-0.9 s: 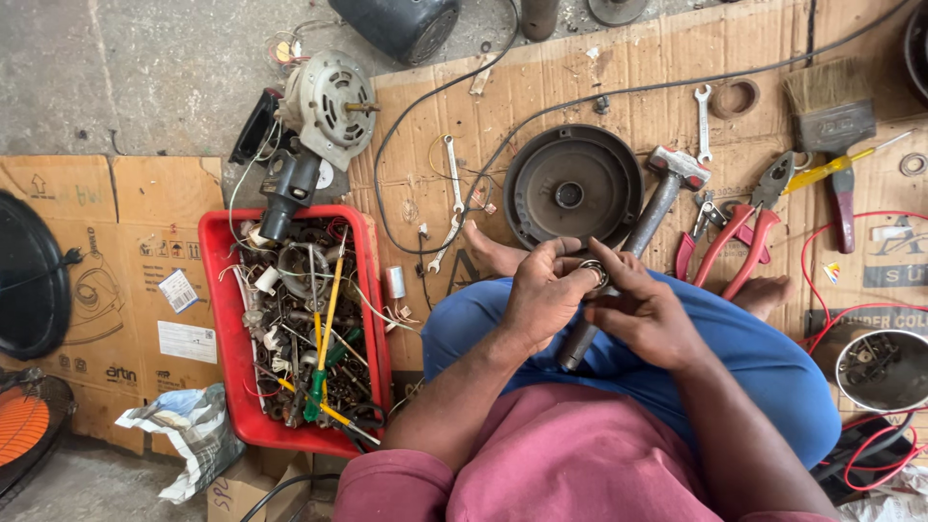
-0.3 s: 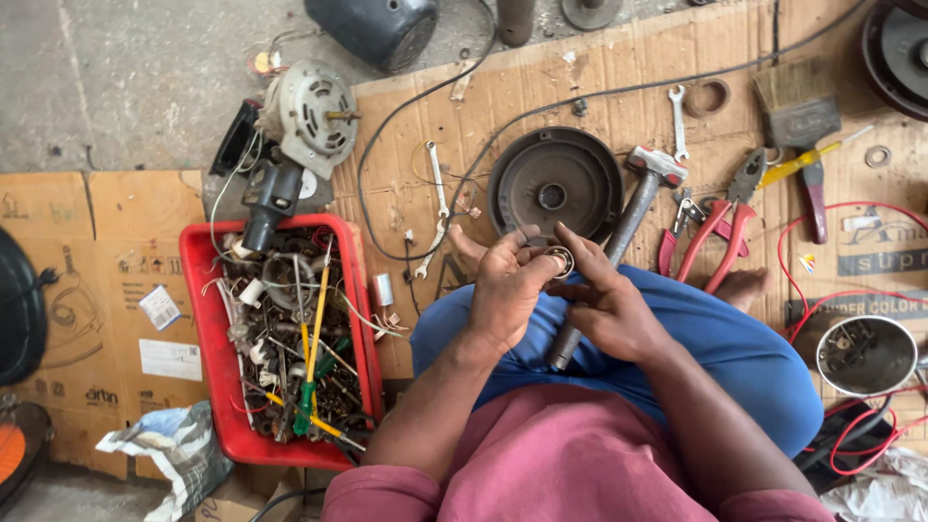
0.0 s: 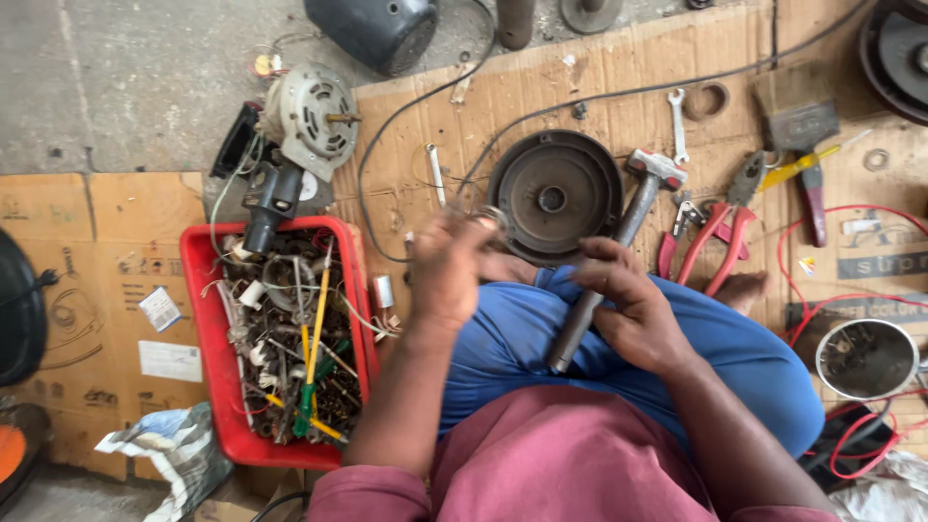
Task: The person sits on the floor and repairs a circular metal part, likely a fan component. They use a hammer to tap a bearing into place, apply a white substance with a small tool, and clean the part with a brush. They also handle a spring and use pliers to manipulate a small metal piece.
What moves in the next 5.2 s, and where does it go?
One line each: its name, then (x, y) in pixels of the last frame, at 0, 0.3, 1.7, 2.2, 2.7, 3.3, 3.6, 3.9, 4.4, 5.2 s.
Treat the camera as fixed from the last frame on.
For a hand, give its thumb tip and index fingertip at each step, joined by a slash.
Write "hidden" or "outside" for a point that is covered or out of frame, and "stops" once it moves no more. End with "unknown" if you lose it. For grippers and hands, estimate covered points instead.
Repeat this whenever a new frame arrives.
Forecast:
small metal ball bearing: (489, 220) (525, 241) (582, 268) (729, 254) (603, 213) (550, 199) (548, 202) (545, 205) (555, 213) outside
round dark metal fan housing cover: (555, 194) (555, 194) (555, 194) (561, 203) (553, 200) (544, 187) (540, 191) (540, 195) (554, 217) outside
hammer with metal handle and reddish head: (615, 249) (615, 249) (615, 249) (615, 249) (615, 249) (615, 249) (615, 249) (615, 249) (615, 282) (677, 273)
left hand: (482, 223)/(471, 198) (527, 248)/(527, 236) (549, 239)/(532, 221) (520, 212)/(512, 207) (518, 227)/(517, 198) (517, 234)/(503, 191) (515, 239)/(502, 193) (511, 236)/(501, 200) (521, 233)/(508, 217) (514, 20)/outside
right hand: (600, 317)/(574, 283) (583, 318)/(556, 248) (580, 288)/(580, 245) (720, 275)/(733, 241) (602, 236)/(608, 200) (546, 216)/(557, 183) (545, 222)/(557, 187) (555, 219)/(561, 193) (594, 208)/(616, 189) (661, 243)/(649, 242)

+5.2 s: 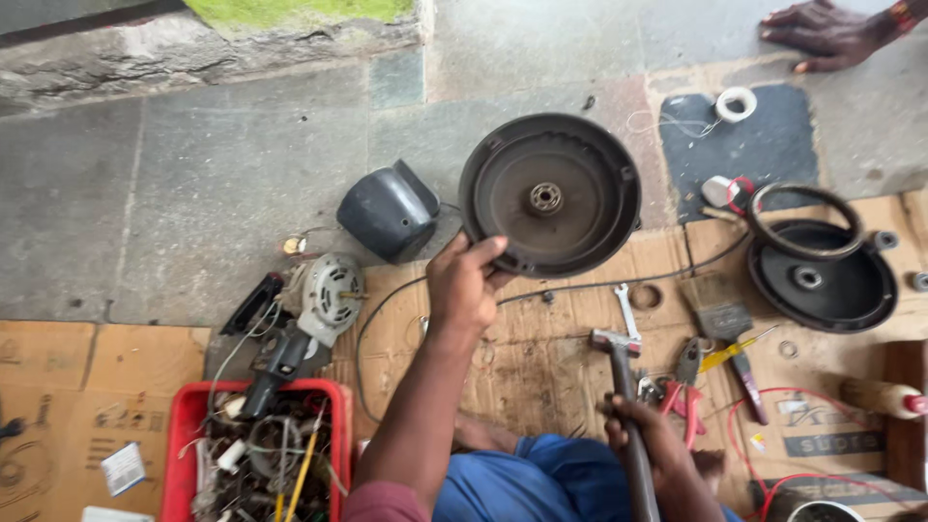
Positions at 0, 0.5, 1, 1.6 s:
small metal ball bearing: (545, 197) (578, 165) (587, 156) (581, 152)
round dark metal fan housing cover: (550, 196) (583, 163) (590, 153) (590, 150)
hammer with metal handle and reddish head: (631, 429) (638, 436) (716, 293) (660, 270)
left hand: (495, 242)/(494, 227) (535, 198)/(534, 182) (542, 187)/(538, 182) (551, 183)/(538, 186)
right hand: (617, 402)/(608, 402) (623, 466)/(618, 445) (697, 345)/(741, 294) (655, 313)/(687, 256)

